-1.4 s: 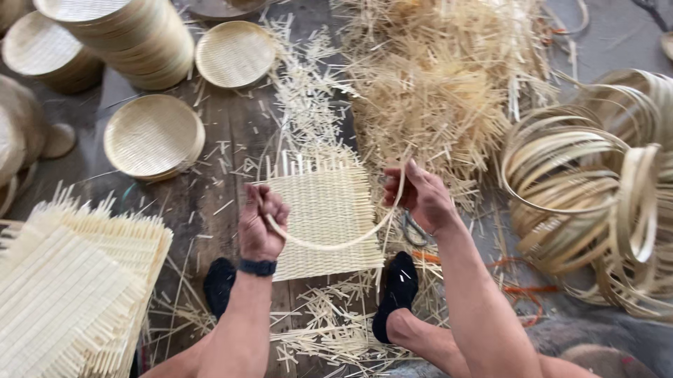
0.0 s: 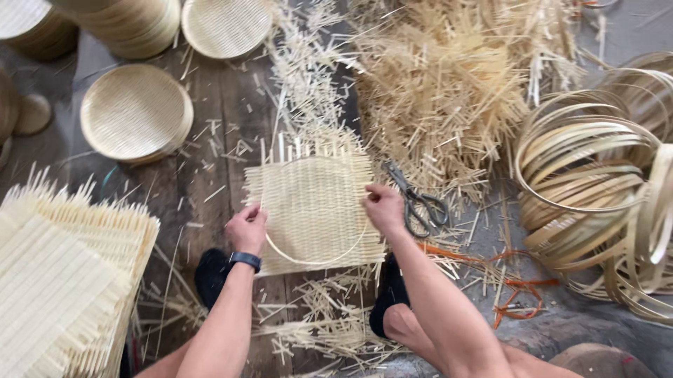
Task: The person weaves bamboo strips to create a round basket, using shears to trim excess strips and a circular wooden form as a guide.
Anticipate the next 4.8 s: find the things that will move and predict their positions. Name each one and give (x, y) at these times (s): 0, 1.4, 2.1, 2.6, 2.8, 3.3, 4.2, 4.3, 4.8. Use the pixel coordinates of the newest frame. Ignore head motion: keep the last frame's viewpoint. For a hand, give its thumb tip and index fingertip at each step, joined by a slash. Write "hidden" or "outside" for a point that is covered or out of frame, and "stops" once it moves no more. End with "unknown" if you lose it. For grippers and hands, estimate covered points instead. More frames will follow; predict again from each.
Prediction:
thin bamboo hoop: (316, 210) (306, 211) (305, 216) (303, 223) (300, 220) (301, 217) (303, 211) stops
woven bamboo mat: (313, 212) (313, 212) (313, 212) (313, 212) (313, 212) (313, 212) (298, 201) (299, 200) (304, 199)
left hand: (265, 209)/(258, 203) (257, 226)/(250, 218) (255, 229)/(242, 218) (247, 223)/(245, 227) (248, 222)/(245, 224) (252, 220)/(244, 218) (294, 167)/(293, 162) stops
right hand: (362, 199)/(367, 187) (351, 200)/(358, 198) (350, 205)/(357, 202) (350, 210)/(356, 212) (347, 207)/(356, 208) (348, 205)/(353, 201) (282, 269)/(280, 224) (285, 269)/(280, 225) (281, 249)/(280, 233)

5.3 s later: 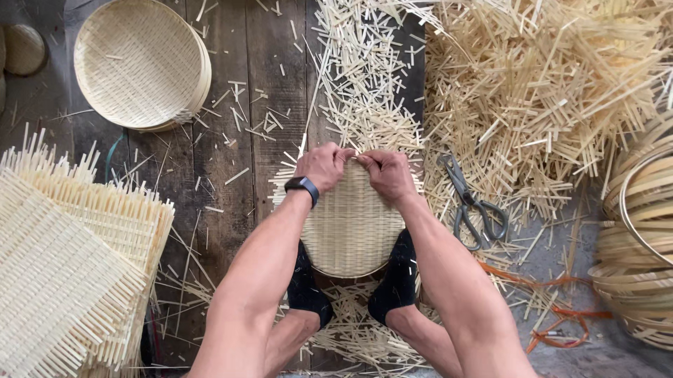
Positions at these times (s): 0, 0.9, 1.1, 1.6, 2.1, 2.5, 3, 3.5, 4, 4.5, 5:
woven bamboo mat: (352, 216) (354, 231) (348, 227) (343, 230) (340, 233) (339, 232) (340, 230) (342, 227) (340, 227) (340, 225) (341, 230)
left hand: (348, 152)/(337, 160) (309, 148)/(305, 140) (303, 193)/(295, 189) (302, 187)/(297, 190) (313, 184)/(306, 163) (316, 183)/(314, 167) (306, 171)/(306, 172) (317, 169)/(306, 166) (317, 168)/(309, 170) (326, 159)/(322, 163) (299, 165)/(284, 154)
right hand: (360, 158)/(359, 156) (320, 162)/(328, 163) (304, 179)/(319, 168) (327, 170)/(328, 163) (327, 169)/(325, 165) (327, 176)/(320, 167) (325, 166)/(323, 162) (335, 155)/(339, 159) (336, 164)/(336, 160) (337, 157)/(342, 159) (302, 173)/(318, 169)

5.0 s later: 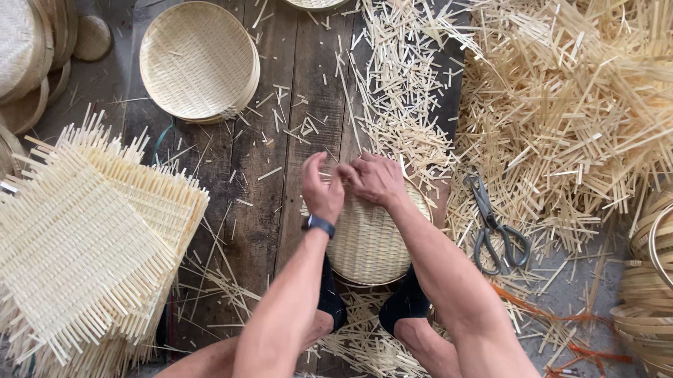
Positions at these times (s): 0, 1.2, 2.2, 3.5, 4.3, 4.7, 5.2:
thin bamboo hoop: (376, 229) (376, 231) (384, 235) (395, 230) (398, 233) stops
woven bamboo mat: (373, 231) (375, 231) (384, 235) (395, 231) (398, 234) stops
metal shears: (491, 223) (491, 223) (493, 221) (476, 243) (447, 216) (446, 216) (451, 216)
round wooden form with block handle: hidden hidden (386, 233) (396, 230) (401, 233) stops
left hand: (336, 165)/(323, 153) (375, 166)/(362, 180) (392, 252)/(369, 214) (405, 268)/(417, 214) (408, 267)/(414, 210) (396, 273)/(421, 219) (427, 249)/(404, 194)
right hand: (338, 173)/(351, 172) (411, 169)/(408, 187) (489, 254)/(512, 239) (459, 252)/(465, 264) (458, 229)/(472, 227) (455, 230)/(474, 222) (464, 230)/(477, 226)

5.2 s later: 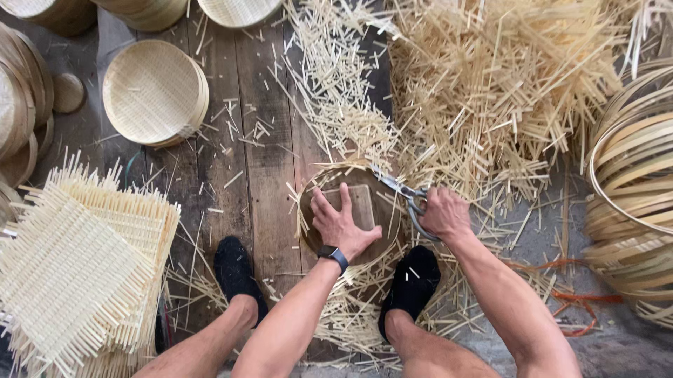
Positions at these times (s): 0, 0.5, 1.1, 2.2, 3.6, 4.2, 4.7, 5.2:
thin bamboo hoop: (350, 217) (348, 220) (348, 220) (345, 223) (347, 223) (341, 228) (342, 228) (345, 223)
metal shears: (410, 195) (416, 199) (410, 194) (411, 199) (406, 194) (404, 200) (399, 198) (448, 175)
round wooden form with block handle: (351, 216) (350, 220) (350, 219) (346, 222) (348, 222) (342, 228) stops
left hand: (379, 229)/(342, 178) (365, 251)/(359, 189) (374, 242)/(344, 182) (378, 248)/(339, 184) (367, 250)/(358, 189) (338, 269)/(371, 217) (327, 267)/(375, 228) (345, 180)/(335, 172)
right hand: (422, 206)/(437, 201) (426, 205)/(441, 202) (416, 205)/(432, 188) (417, 210)/(434, 202) (413, 203)/(431, 192) (413, 208)/(431, 205) (407, 213)/(429, 202) (440, 206)/(460, 189)

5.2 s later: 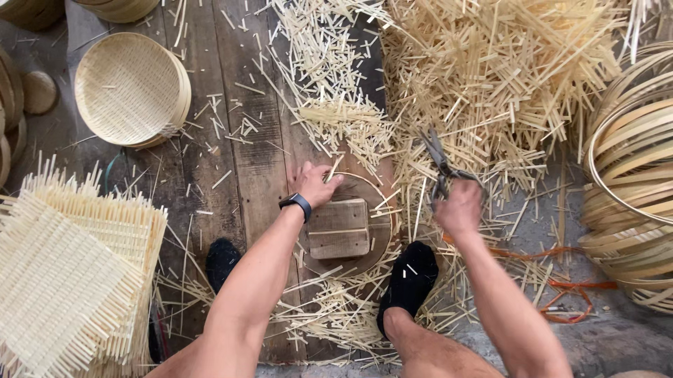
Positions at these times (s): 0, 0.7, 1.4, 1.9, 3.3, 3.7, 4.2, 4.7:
thin bamboo hoop: (342, 224) (343, 231) (344, 231) (343, 218) (368, 199) (369, 193) (298, 214) (294, 217)
round wooden form with block handle: (340, 226) (342, 233) (344, 227) (344, 216) (369, 207) (370, 205) (418, 224) (415, 229)
left hand: (340, 180)/(330, 172) (308, 170)/(303, 170) (292, 211)/(292, 212) (315, 245)/(318, 240) (330, 204)/(333, 189) (329, 195)/(333, 183) (238, 214)/(246, 213) (263, 248)/(264, 249)
right hand: (437, 203)/(457, 185) (400, 213)/(406, 217) (391, 232)/(392, 230) (378, 241)/(377, 245) (360, 226)/(396, 202) (366, 229)/(398, 203) (441, 242)/(421, 222) (440, 242)/(426, 223)

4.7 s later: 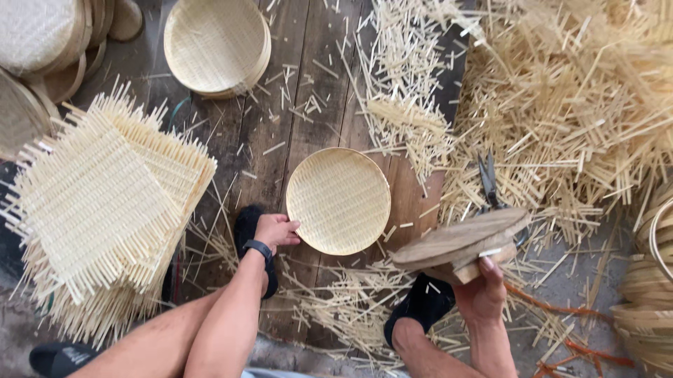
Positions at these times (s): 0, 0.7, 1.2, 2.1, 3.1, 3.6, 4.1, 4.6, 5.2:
thin bamboo hoop: (339, 201) outside stops
woven bamboo mat: (339, 201) outside stops
round wooden form with block handle: (463, 244) (414, 226) (374, 201) (374, 201) hidden hidden hidden hidden hidden
woven bamboo mat: (97, 202) (97, 202) (92, 221) (136, 110) (380, 197) (399, 205) (403, 209) stops
thin bamboo hoop: hidden hidden hidden hidden hidden hidden outside (582, 279) outside
left hand: (298, 223)/(299, 224) (375, 208)/(381, 210) (186, 189)/(134, 186) (176, 189)/(180, 173) (322, 194)/(318, 183) (328, 186)/(322, 175) (309, 172)/(294, 159) (450, 186)/(480, 180) (422, 216)/(434, 289)
right hand: (488, 263)/(475, 241) (463, 240)/(439, 222) (434, 244)/(427, 240) (455, 228)/(440, 223) (432, 210)/(443, 199) outside outside (609, 353)/(609, 336) (431, 310)/(433, 298)

